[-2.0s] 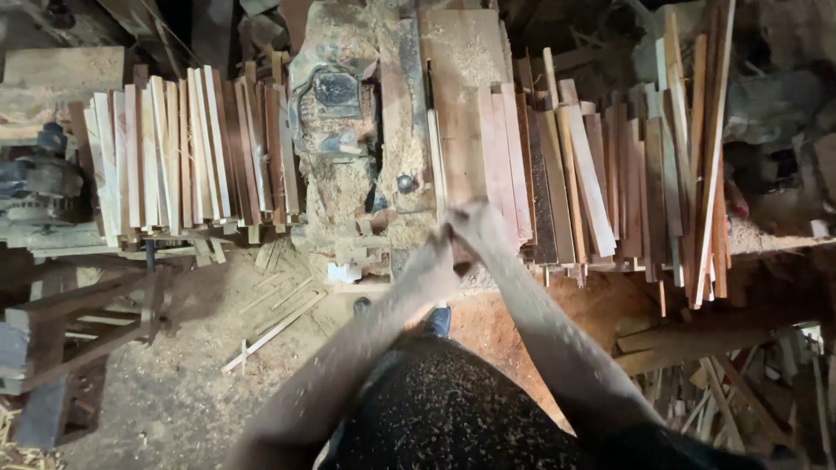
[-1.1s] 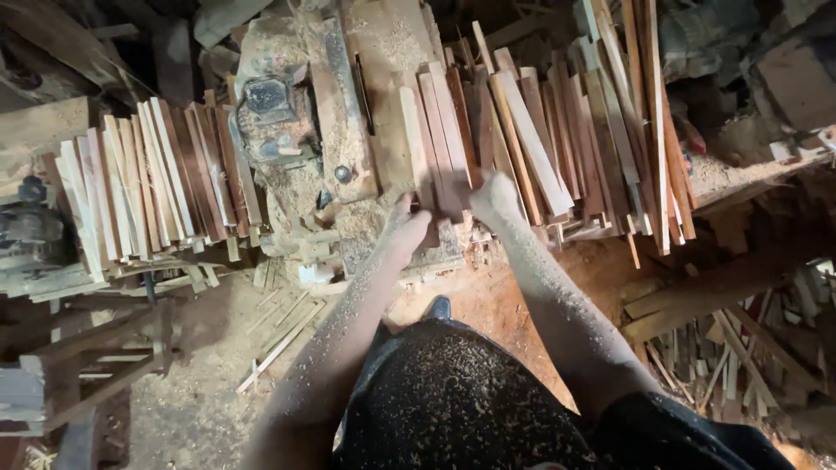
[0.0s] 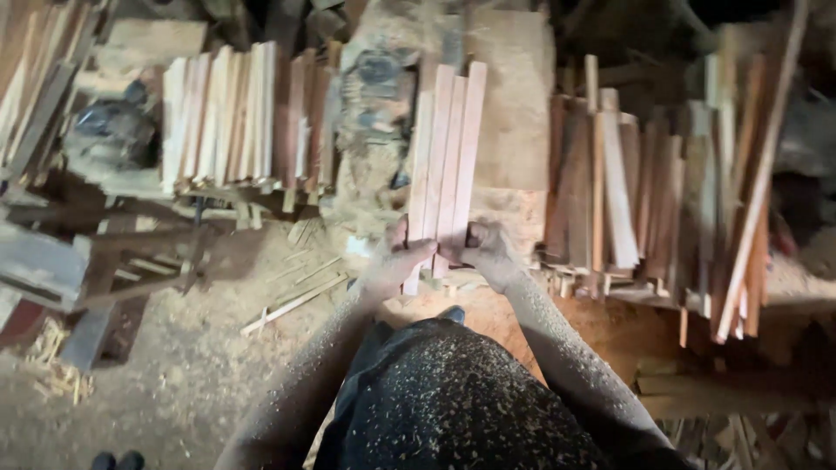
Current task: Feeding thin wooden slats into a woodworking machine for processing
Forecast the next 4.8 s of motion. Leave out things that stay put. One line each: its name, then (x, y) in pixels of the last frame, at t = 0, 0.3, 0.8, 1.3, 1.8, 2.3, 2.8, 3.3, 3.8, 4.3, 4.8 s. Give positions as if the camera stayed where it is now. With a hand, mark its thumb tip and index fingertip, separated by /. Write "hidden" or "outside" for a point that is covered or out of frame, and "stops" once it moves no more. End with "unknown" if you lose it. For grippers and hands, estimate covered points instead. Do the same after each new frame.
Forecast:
bundle of pink wooden slats: (445, 170) (362, 158) (229, 125) (187, 117) (188, 116) (188, 116) hidden hidden hidden hidden hidden
narrow cream wooden slat: (419, 191) (333, 177) (206, 134) hidden hidden hidden hidden hidden hidden hidden hidden
bunch of pale yellow slats: (240, 115) (240, 115) (240, 115) (240, 115) (255, 102) (213, 90) (165, 98) (163, 107) stops
left hand: (435, 243)/(428, 223) (353, 228)/(348, 212) (231, 180)/(232, 172) (229, 150)/(205, 137) (253, 152)/(228, 151) (211, 138)/(210, 139) (188, 145)/(160, 127) (226, 153)/(203, 127) (248, 163)/(229, 150) (244, 154)/(239, 151) (252, 151)/(249, 150)
right hand: (441, 250)/(447, 238) (359, 239)/(368, 226) (216, 186)/(231, 180) (246, 154)/(251, 140) (242, 161)/(276, 146) (194, 147)/(221, 146) (163, 161)/(189, 136) (299, 145)/(324, 133) (291, 171)/(321, 164) (279, 173)/(309, 171) (259, 166)/(286, 166)

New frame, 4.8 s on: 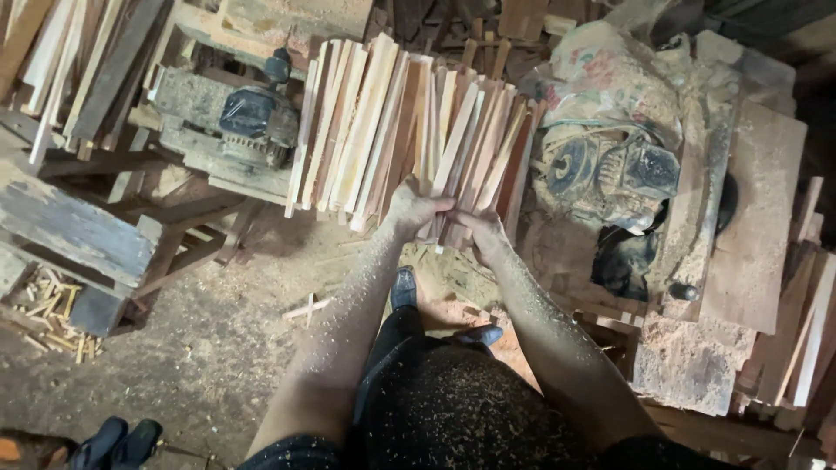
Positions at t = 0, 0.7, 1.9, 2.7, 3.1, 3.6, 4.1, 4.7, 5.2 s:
bunch of mixed pink and white slats: (464, 154) (389, 129) (410, 132) stops
wide whitish wooden slat: (816, 329) (816, 329) (816, 329) (792, 303) (814, 329) (701, 328) (689, 314) (700, 322) (707, 298)
left hand: (452, 202)/(429, 186) (351, 175)/(321, 145) (560, 279)/(566, 266) (737, 391)/(729, 374) (754, 379)/(734, 372) (696, 379)/(677, 360) (719, 406)/(701, 380) (713, 418)/(712, 369) (686, 378)/(698, 328)
right hand: (441, 211)/(456, 205) (397, 191)/(427, 190) (554, 272)/(556, 258) (759, 343)/(777, 339) (765, 373)/(769, 367) (688, 302)/(688, 296) (651, 274)/(654, 268) (667, 280)/(670, 271) (681, 307)/(682, 299)

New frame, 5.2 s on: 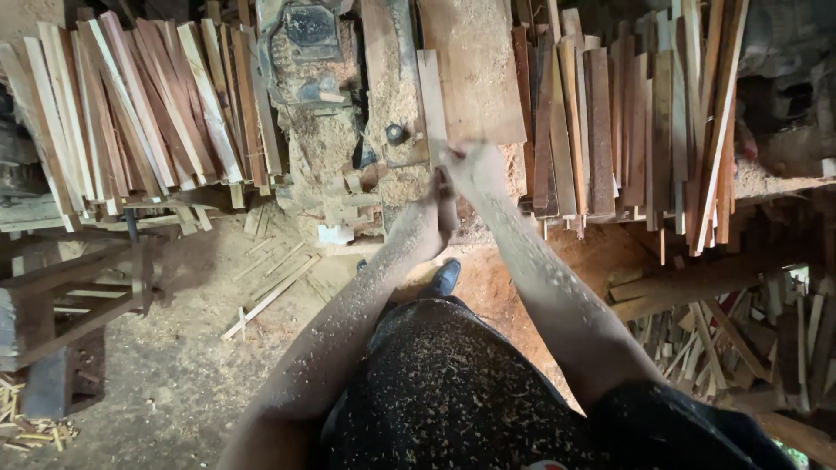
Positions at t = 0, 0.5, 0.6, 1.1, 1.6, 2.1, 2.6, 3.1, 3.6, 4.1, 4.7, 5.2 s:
wide whitish wooden slat: (435, 133) (430, 90) (428, 81) (448, 186) (454, 139) (440, 172) (441, 169) (438, 164) (438, 148) (431, 97) (428, 73) (427, 158)
left hand: (452, 221)/(446, 167) (450, 181)/(438, 135) (441, 167)/(432, 127) (453, 236)/(443, 243) (450, 219)/(447, 205) (462, 262)/(442, 201) (453, 266)/(447, 205) (451, 256)/(445, 200) (450, 244)/(443, 182) (460, 178)/(449, 145) (439, 157)/(433, 136) (429, 226)/(429, 213)
right hand: (439, 157)/(441, 149) (434, 136)/(436, 128) (434, 121)/(436, 114) (463, 204)/(452, 181) (451, 130)/(449, 134) (434, 152)/(436, 148) (437, 146)/(440, 142) (432, 148)/(436, 142) (429, 133)/(433, 126) (445, 156)/(446, 153) (444, 136)/(442, 141) (438, 211)/(439, 199)

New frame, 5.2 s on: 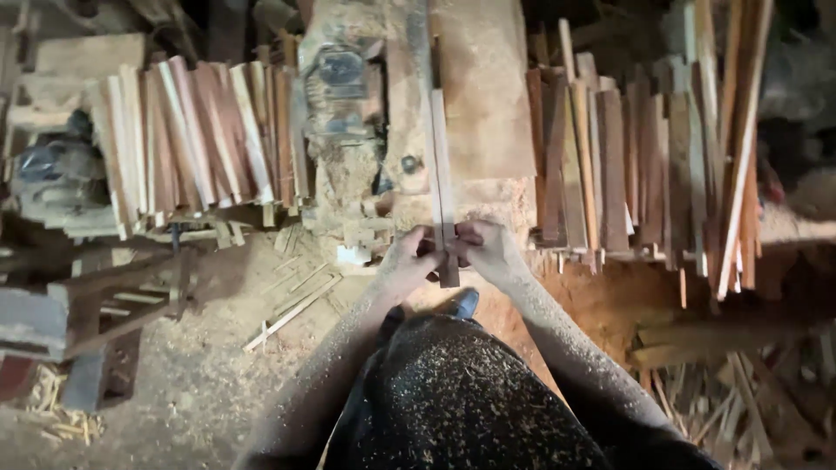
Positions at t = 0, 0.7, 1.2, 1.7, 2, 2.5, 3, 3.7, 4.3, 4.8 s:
wide whitish wooden slat: (441, 187) (291, 153) (266, 131) stops
brown and tan wooden slat: (573, 176) (573, 176) (573, 176) (573, 176) (573, 176) (573, 176) (572, 165) (529, 171) (451, 204) (446, 199)
orange wooden slat: (587, 164) (587, 164) (587, 164) (587, 164) (587, 164) (590, 146) hidden hidden hidden hidden
left hand: (440, 250)/(441, 238) (270, 196)/(271, 188) (274, 175)/(283, 167) (426, 201)/(423, 177) (508, 219)/(507, 198) (514, 221)/(507, 204) (528, 223)/(520, 211) (522, 244)/(516, 236) (463, 271)/(455, 265) (461, 280)/(454, 256)
right hand: (450, 236)/(451, 226) (288, 192)/(293, 187) (300, 175)/(299, 167) (426, 177)/(430, 158) (529, 190)/(535, 180) (580, 197)/(584, 189) (565, 191)/(571, 194) (514, 170)/(520, 164) (431, 201)/(449, 188) (433, 195)/(444, 186)

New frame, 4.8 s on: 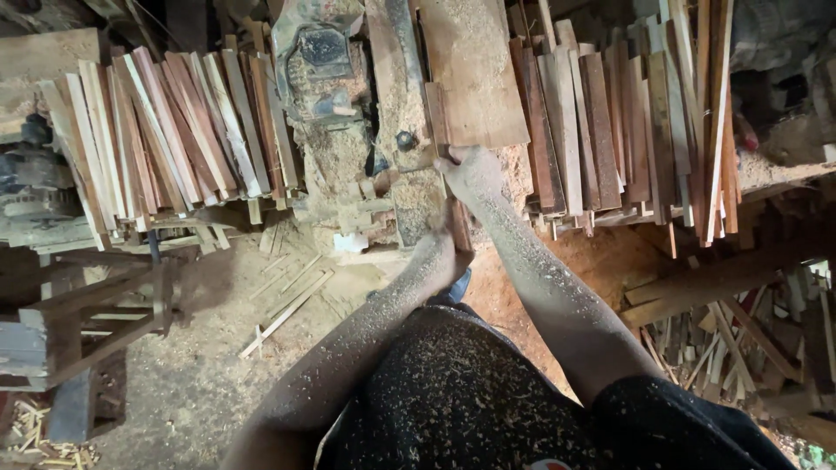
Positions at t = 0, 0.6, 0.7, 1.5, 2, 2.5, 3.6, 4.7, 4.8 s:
brown and tan wooden slat: (445, 167) (446, 147) (445, 141) (432, 94) (440, 146) (487, 96) (448, 168) (433, 96) (432, 92)
left hand: (468, 247)/(457, 225) (458, 238)/(455, 211) (457, 231)/(455, 203) (450, 175)/(439, 145) (472, 209)/(450, 195) (457, 187)/(456, 193) (462, 260)/(455, 199) (452, 174)/(440, 130) (446, 164)/(440, 130)
right hand: (429, 167)/(439, 157) (434, 144)/(443, 135) (432, 139)/(441, 130) (442, 132)/(444, 129) (453, 180)/(458, 187) (475, 123)/(473, 118) (439, 155)/(445, 146) (445, 147)/(441, 147) (437, 143)/(436, 143)

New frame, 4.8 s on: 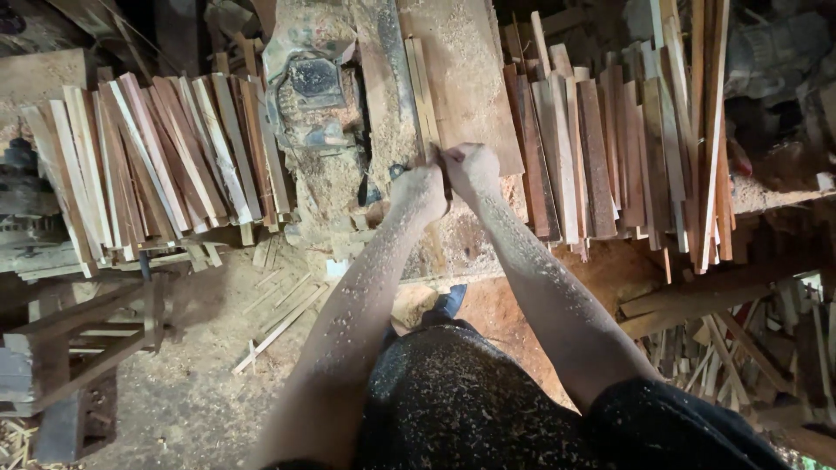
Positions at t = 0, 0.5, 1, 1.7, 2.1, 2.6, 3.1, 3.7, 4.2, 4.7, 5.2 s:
brown and tan wooden slat: (425, 114) (440, 187) (492, 168) (376, 153) (265, 159) stops
thin brown offcut strip: hidden hidden (531, 129) (566, 137) (566, 137) (566, 137) (566, 137) (555, 128) hidden hidden hidden
orange wooden slat: hidden hidden hidden hidden hidden hidden hidden (570, 141) (570, 141) (580, 154) (541, 147)
left hand: (439, 192)/(432, 157) (470, 257)/(454, 223) (496, 243)/(501, 221) (395, 243)/(394, 234) (282, 240)/(279, 229) (246, 217)/(248, 208) (383, 213)/(385, 194) (506, 230)/(495, 214) (534, 234)/(522, 220) (551, 223)/(540, 217) (554, 154)/(527, 148)
right hand: (431, 161)/(429, 160) (451, 234)/(462, 247) (524, 189)/(526, 179) (375, 203)/(383, 196) (279, 205)/(283, 201) (272, 196)/(271, 189) (389, 191)/(384, 173) (566, 168)/(570, 155) (560, 191)/(566, 187) (573, 205)/(565, 204) (570, 221)/(553, 228)

